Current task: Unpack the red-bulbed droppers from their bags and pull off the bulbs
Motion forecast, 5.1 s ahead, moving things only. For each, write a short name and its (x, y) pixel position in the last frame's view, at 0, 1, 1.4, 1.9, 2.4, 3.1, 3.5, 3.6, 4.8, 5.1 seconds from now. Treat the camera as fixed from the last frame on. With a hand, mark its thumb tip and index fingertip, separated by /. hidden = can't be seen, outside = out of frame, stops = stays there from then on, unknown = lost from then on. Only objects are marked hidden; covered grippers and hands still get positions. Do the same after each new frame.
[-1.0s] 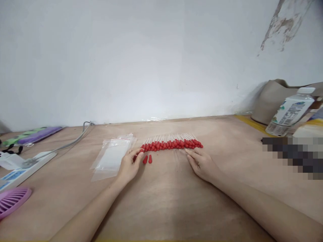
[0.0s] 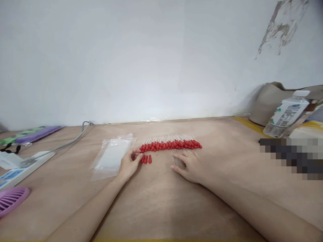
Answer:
red rubber dropper bulb: hidden (152, 144) (155, 154) (164, 169) (167, 174) (166, 178) (153, 172) (144, 159) (138, 162) (137, 161)
clear glass dropper tube: hidden hidden (169, 148) (174, 169) (174, 173) (175, 178) (183, 158) (188, 155) (177, 158) (173, 159)
left hand: (143, 154)/(141, 152) (156, 142)/(151, 146) (153, 156)/(153, 157) (164, 172)/(165, 166) (171, 177)/(173, 174) (168, 181)/(171, 180) (154, 171)/(156, 170) (144, 159)/(145, 158) (140, 157)/(138, 159) (140, 157)/(138, 158)
right hand: (174, 167)/(173, 157) (178, 159)/(177, 154) (181, 158)/(185, 141) (178, 171)/(175, 169) (179, 175)/(175, 175) (182, 180)/(178, 179) (192, 162)/(189, 163) (194, 157)/(189, 156) (176, 155)/(178, 154) (168, 158)/(175, 155)

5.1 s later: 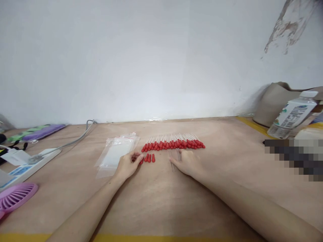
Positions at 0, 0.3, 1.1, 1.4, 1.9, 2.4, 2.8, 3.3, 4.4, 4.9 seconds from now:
red rubber dropper bulb: hidden hidden hidden (178, 143) (184, 153) (181, 167) (181, 170) (180, 173) (202, 155) (200, 152)
clear glass dropper tube: hidden hidden hidden hidden (174, 146) (172, 167) (173, 171) (174, 172) (164, 153) (165, 158)
left hand: (144, 155)/(142, 156) (170, 172)/(169, 159) (172, 171)/(170, 158) (173, 172)/(170, 157) (167, 165)/(167, 151) (170, 168)/(173, 164) (172, 172)/(175, 170) (171, 175)/(175, 174) (156, 161)/(164, 152) (162, 163)/(165, 164)
right hand: (171, 158)/(179, 154) (171, 158)/(175, 159) (180, 147)/(179, 142) (179, 144)/(178, 144) (189, 156)/(184, 154) (183, 172)/(179, 162) (178, 171)/(177, 171) (182, 172)/(178, 171) (199, 156)/(198, 153) (200, 155)/(198, 151)

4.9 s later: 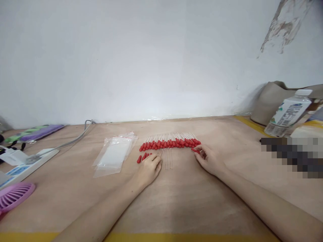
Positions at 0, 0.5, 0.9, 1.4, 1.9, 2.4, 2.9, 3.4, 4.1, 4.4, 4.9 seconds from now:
red rubber dropper bulb: hidden hidden hidden (158, 142) (153, 136) (163, 164) (168, 170) (170, 172) (168, 174) (151, 159) (132, 155)
clear glass dropper tube: hidden hidden hidden hidden hidden (174, 162) (173, 170) (173, 171) (175, 175) (181, 162) (176, 152)
left hand: (159, 162)/(162, 163) (165, 165)/(166, 163) (162, 162)/(163, 158) (162, 146)/(163, 139) (156, 137)/(154, 134) (161, 167)/(162, 162) (169, 173)/(173, 164) (170, 174)/(175, 170) (169, 177)/(173, 176) (150, 161)/(152, 159) (135, 155)/(135, 151)
right hand: (197, 153)/(195, 150) (197, 153)/(196, 152) (197, 153)/(199, 151) (197, 153)/(198, 151) (197, 152)/(197, 150) (183, 170)/(178, 155) (177, 171)/(174, 170) (175, 173)/(173, 173) (181, 176)/(178, 173) (188, 164)/(184, 162) (182, 154)/(179, 157)

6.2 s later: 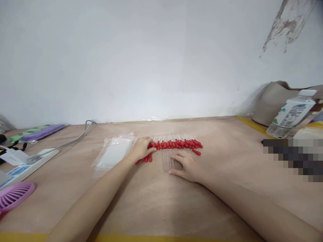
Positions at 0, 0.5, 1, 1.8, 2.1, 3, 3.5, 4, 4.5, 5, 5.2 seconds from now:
red rubber dropper bulb: (150, 145) (152, 152) (166, 171) (169, 176) (169, 178) (129, 149) (131, 154) (132, 155) stops
clear glass dropper tube: hidden (163, 145) (175, 171) (173, 176) (174, 177) (182, 156) (179, 158) (176, 160) (176, 160) hidden hidden
red rubber dropper bulb: hidden hidden hidden hidden hidden hidden hidden (142, 146) (139, 140) (166, 167) (167, 167)
clear glass dropper tube: hidden hidden hidden hidden hidden hidden hidden hidden (146, 131) (177, 168) (177, 167)
left hand: (156, 148)/(154, 146) (150, 155)/(149, 153) (163, 175)/(165, 171) (169, 178)/(173, 177) (168, 179)/(171, 180) (131, 150)/(132, 149) (136, 152)/(135, 151) (143, 145)/(141, 145) (138, 142)/(137, 139) (162, 169)/(164, 167) (164, 170)/(166, 164)
right hand: (171, 173)/(170, 158) (179, 173)/(181, 150) (178, 172)/(176, 170) (176, 177)/(174, 179) (178, 179)/(175, 178) (187, 160)/(182, 155) (183, 157)/(180, 157) (173, 162)/(174, 155) (178, 162)/(180, 149) (181, 170)/(177, 162) (181, 168)/(180, 169)

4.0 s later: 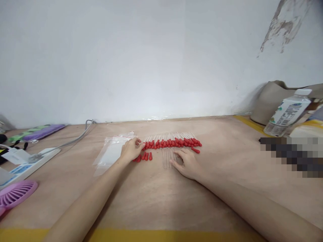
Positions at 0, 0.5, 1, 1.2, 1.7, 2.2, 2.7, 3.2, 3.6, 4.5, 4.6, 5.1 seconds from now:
red rubber dropper bulb: (142, 145) (139, 139) (166, 166) (166, 165) (168, 168) (170, 171) (169, 174) (165, 173) (129, 146) hidden hidden hidden
clear glass dropper tube: hidden (146, 130) (176, 165) (176, 165) (172, 169) (173, 171) (174, 174) (176, 174) (183, 154) (176, 158) stops
clear glass dropper tube: hidden hidden hidden hidden hidden hidden hidden hidden hidden hidden (147, 138) (149, 132)
left hand: (143, 144)/(141, 144) (138, 141)/(136, 138) (162, 167)/(164, 165) (163, 168)/(166, 162) (170, 172)/(173, 168) (170, 173)/(174, 171) (169, 175)/(172, 175) (165, 173)/(167, 172) (130, 147)/(131, 144) (145, 145)/(142, 145) (146, 143)/(141, 145) (144, 141)/(142, 144)
right hand: (172, 160)/(173, 153) (177, 160)/(179, 148) (180, 168)/(176, 160) (180, 166)/(179, 167) (176, 174)/(173, 168) (177, 173)/(174, 173) (179, 175)/(176, 174) (187, 175)/(180, 172) (188, 156)/(184, 153) (176, 157)/(177, 154) (178, 156)/(178, 155) (180, 154)/(180, 149)

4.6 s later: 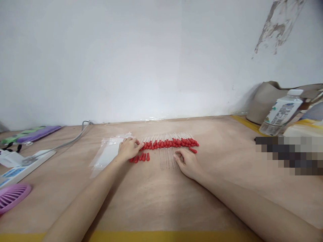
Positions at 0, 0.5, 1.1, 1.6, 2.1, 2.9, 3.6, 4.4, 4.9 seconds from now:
red rubber dropper bulb: (141, 146) (143, 141) (162, 164) (164, 167) (167, 170) (163, 172) (126, 149) hidden hidden
clear glass dropper tube: (144, 138) (147, 132) (170, 163) (169, 168) (170, 170) (173, 171) (179, 152) (176, 157) hidden
left hand: (143, 144)/(139, 146) (142, 141)/(139, 145) (159, 164)/(157, 165) (167, 169)/(169, 166) (167, 172)/(169, 171) (162, 172)/(164, 171) (130, 148)/(128, 146) (145, 160)/(149, 157) (145, 147)/(142, 146)
right hand: (176, 156)/(175, 155) (178, 154)/(177, 149) (174, 165)/(171, 160) (172, 171)/(169, 167) (173, 172)/(172, 173) (182, 172)/(176, 171) (185, 153)/(181, 153) (175, 160)/(174, 156) (177, 160)/(175, 156)

